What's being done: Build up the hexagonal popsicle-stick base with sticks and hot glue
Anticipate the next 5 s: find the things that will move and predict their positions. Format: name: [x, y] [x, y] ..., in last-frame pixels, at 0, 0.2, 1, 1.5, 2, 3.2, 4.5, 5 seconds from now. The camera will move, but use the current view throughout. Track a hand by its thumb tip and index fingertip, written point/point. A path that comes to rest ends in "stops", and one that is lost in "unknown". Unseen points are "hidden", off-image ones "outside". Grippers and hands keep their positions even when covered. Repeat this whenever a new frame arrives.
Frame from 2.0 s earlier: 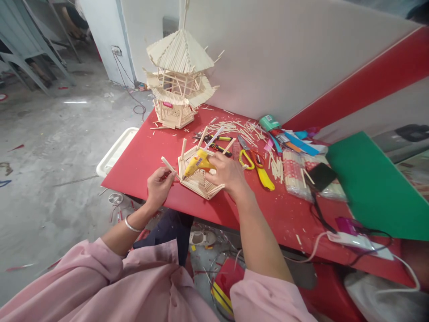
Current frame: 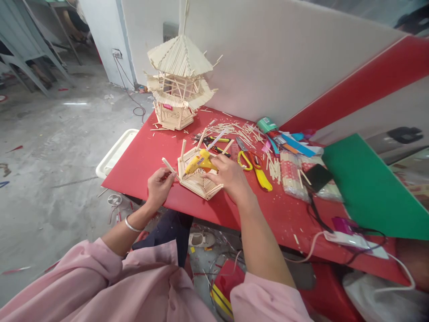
yellow hot glue gun: [202, 159] [204, 158] [260, 194] [252, 196] stops
short wooden stick: [169, 165] [169, 166] [169, 166] [189, 168] [195, 165] [193, 166] [193, 171] [191, 172]
left hand: [176, 172]/[175, 173] [176, 173]/[175, 175] [174, 173]/[174, 172] [191, 172]/[189, 174] [193, 172]/[193, 173] [181, 186]/[168, 182] [183, 183]/[171, 182] [183, 182]/[171, 181]
right hand: [203, 172]/[205, 161] [205, 171]/[207, 162] [255, 202]/[254, 200] [248, 198]/[243, 193] [205, 165]/[196, 163] [187, 170]/[185, 168] [185, 176]/[186, 179] [184, 177]/[185, 180]

